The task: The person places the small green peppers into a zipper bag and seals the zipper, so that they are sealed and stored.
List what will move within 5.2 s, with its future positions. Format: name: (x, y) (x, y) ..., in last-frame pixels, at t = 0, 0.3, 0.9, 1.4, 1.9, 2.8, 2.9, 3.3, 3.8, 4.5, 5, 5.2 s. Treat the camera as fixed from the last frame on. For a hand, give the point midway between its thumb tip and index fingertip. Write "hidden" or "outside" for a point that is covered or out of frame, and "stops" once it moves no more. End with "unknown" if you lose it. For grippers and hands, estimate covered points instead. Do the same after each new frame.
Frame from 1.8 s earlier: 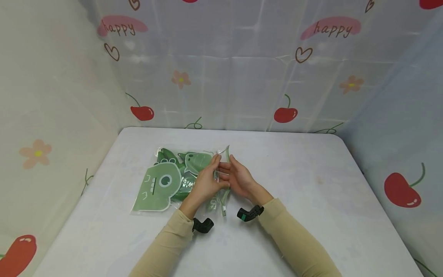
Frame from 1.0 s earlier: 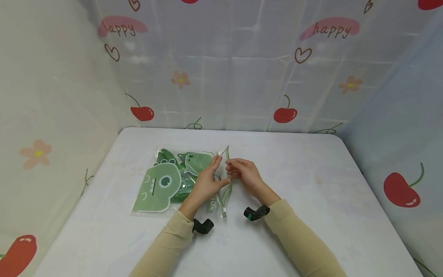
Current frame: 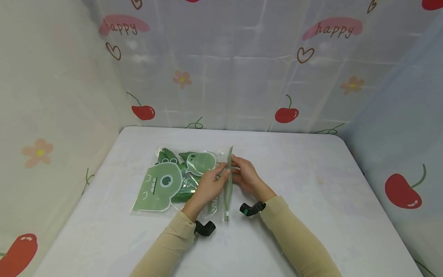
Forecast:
left hand: (230, 167) (233, 174) (234, 182) (231, 187) (232, 208) (236, 230) (236, 229) (232, 219) (234, 214) stops
right hand: (231, 158) (230, 161) (231, 167) (232, 177) (231, 191) (232, 195) (232, 195) (231, 193) (231, 198) (231, 213) stops

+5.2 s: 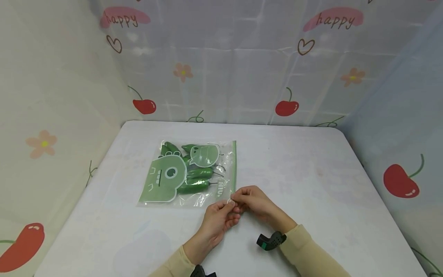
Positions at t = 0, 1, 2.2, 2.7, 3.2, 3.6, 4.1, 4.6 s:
right hand: (233, 200) (234, 194) (234, 184) (234, 181) (234, 177) (234, 173) (235, 169) (235, 165)

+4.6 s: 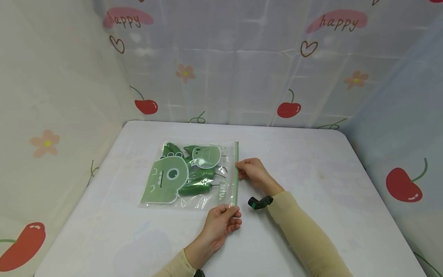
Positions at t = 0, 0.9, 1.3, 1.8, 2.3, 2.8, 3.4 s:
right hand: (237, 166) (238, 158) (238, 154) (239, 150) (239, 147) stops

